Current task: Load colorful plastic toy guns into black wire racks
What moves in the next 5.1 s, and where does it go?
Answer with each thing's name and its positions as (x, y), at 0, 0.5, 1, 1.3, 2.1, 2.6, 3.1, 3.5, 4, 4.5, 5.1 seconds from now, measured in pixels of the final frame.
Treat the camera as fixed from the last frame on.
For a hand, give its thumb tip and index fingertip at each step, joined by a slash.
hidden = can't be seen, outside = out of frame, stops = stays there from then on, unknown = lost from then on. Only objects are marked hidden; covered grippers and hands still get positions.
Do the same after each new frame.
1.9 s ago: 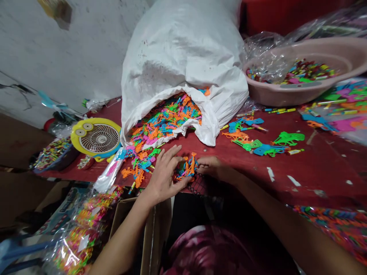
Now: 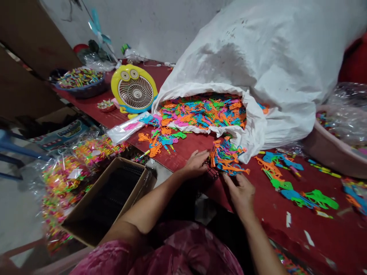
black wire rack with toy guns: (216, 168) (214, 170) (213, 172) (212, 173) (213, 171) (214, 168) (212, 165) (209, 168) stops
bunch of orange and blue toy guns: (234, 168) (230, 165) (234, 164) (230, 164) (225, 159) hidden hidden hidden hidden hidden hidden
left hand: (206, 166)/(214, 153) (205, 167)/(213, 155) (206, 167)/(213, 155) (206, 166)/(213, 154) (209, 168)/(213, 154) (224, 176)/(220, 171) (216, 173)/(215, 172) stops
right hand: (225, 175)/(226, 179) (222, 174)/(225, 182) (226, 174)/(227, 176) (222, 174)/(227, 183) (222, 172)/(222, 176) (225, 176)/(221, 173) (229, 168)/(224, 161) (226, 171)/(223, 168) stops

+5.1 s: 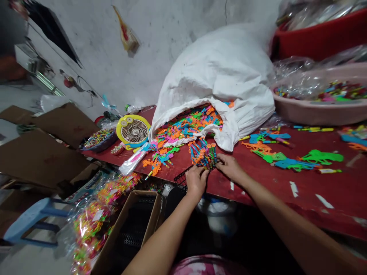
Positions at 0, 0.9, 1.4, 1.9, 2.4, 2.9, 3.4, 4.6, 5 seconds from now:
black wire rack with toy guns: (198, 165) (216, 173) (221, 169) (233, 169) (222, 167) (222, 170) (224, 174) (230, 165) (230, 164)
bunch of mostly orange toy guns: hidden hidden hidden (322, 130) (293, 136) (243, 156) (239, 165) (226, 161) (225, 161)
left hand: (207, 170)/(207, 171) (219, 192)/(216, 179) (230, 192)/(226, 176) (248, 192)/(243, 177) (205, 178)/(202, 172) (212, 176)/(196, 157) (213, 181)/(197, 163) (230, 161)/(226, 160) (225, 157)/(221, 163)
right hand: (216, 165)/(213, 164) (221, 166)/(209, 153) (275, 158)/(269, 151) (286, 141)/(286, 144) (278, 151)/(284, 151) (230, 166)/(239, 174) (230, 174)/(235, 179) (225, 173)/(224, 173) (226, 175)/(225, 179)

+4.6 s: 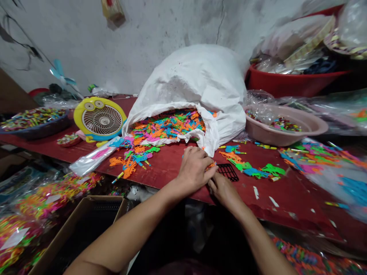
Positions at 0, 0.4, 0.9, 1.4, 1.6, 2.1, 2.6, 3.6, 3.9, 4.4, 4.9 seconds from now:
black wire rack with toy guns: (214, 170) (214, 169) (214, 167) (210, 168) (209, 170) (203, 175) (205, 176) (195, 172) (197, 174) (204, 176) (203, 175)
bunch of mostly orange toy guns: (211, 166) (210, 165) (209, 164) (208, 166) (210, 169) (201, 171) hidden hidden hidden hidden hidden
left hand: (218, 166)/(213, 165) (213, 162)/(208, 168) (214, 167)/(210, 166) (214, 166)/(212, 163) (211, 168)/(209, 163) (186, 188)/(185, 182) (185, 182)/(182, 179) (190, 177)/(181, 163) (186, 181)/(177, 166) (188, 180)/(182, 177) (189, 180)/(186, 175)
right hand: (208, 177)/(205, 177) (208, 179)/(206, 183) (214, 170)/(208, 167) (211, 170)/(208, 161) (210, 173)/(209, 158) (207, 172)/(207, 168) (233, 170)/(234, 167) (194, 164)/(189, 162) (204, 168)/(201, 159) (196, 180)/(196, 179) (197, 178)/(196, 177)

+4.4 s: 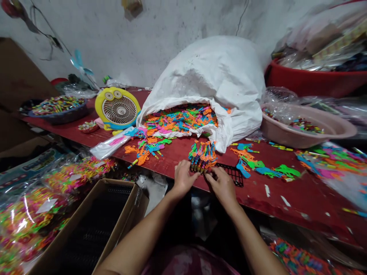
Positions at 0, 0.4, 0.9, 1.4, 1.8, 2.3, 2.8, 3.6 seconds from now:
black wire rack with toy guns: (216, 170) (215, 169) (214, 167) (213, 165) (214, 165) (214, 161) (216, 160) (221, 161)
left hand: (199, 173)/(194, 169) (200, 172)/(197, 168) (201, 172)/(196, 168) (198, 172)/(196, 168) (193, 176)/(197, 176) (197, 181)/(199, 176) (196, 167)/(197, 161) (205, 167)/(201, 154)
right hand: (208, 173)/(207, 172) (209, 171)/(207, 170) (208, 170)/(209, 170) (209, 166)/(211, 166) (211, 166)/(214, 164) (211, 167)/(214, 164) (216, 166)/(221, 162) unknown

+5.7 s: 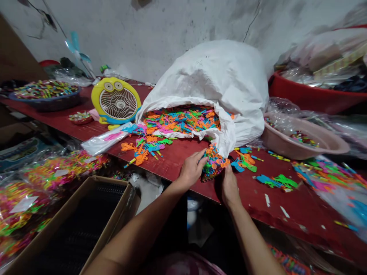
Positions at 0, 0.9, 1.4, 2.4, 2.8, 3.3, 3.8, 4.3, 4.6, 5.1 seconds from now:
black wire rack with toy guns: (218, 170) (216, 171) (218, 172) (209, 166) (208, 165) (205, 165) (207, 170) (211, 172) stops
bunch of mostly blue toy guns: (238, 165) (238, 165) (241, 175) (261, 192) (261, 192) (261, 192) (261, 192) (261, 192) (248, 192) (269, 196)
left hand: (207, 159)/(209, 151) (193, 164)/(197, 157) (194, 188)/(197, 181) (200, 171)/(189, 158) (200, 169)/(190, 150) (201, 171)/(188, 150) (198, 170)/(185, 152) (207, 192)/(209, 188) (217, 196)/(212, 191) (237, 190)/(233, 196)
right hand: (226, 167)/(218, 159) (220, 171)/(220, 158) (240, 185)/(239, 176) (203, 170)/(201, 171) (201, 166)/(199, 169) (204, 165)/(201, 171) (230, 171)/(227, 177) (214, 200)/(209, 195) (241, 199)/(235, 191) (241, 201)/(234, 194)

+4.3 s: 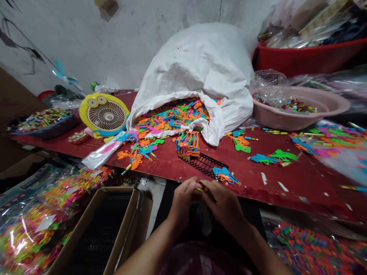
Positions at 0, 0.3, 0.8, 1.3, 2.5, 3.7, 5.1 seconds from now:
bunch of mostly blue toy guns: (225, 176) (224, 173) (224, 174) (220, 193) (212, 187) (185, 159) (206, 152)
left hand: (196, 181)/(200, 178) (206, 184)/(204, 180) (221, 174)/(221, 181) (218, 183)/(219, 194) (217, 188)/(218, 188) (195, 170)/(198, 168) (198, 173)/(198, 172)
right hand: (206, 188)/(201, 184) (234, 182)/(229, 175) (229, 184)/(225, 178) (231, 193)/(218, 181) (222, 191)/(224, 199) (196, 170)/(197, 169) (214, 160)/(215, 158)

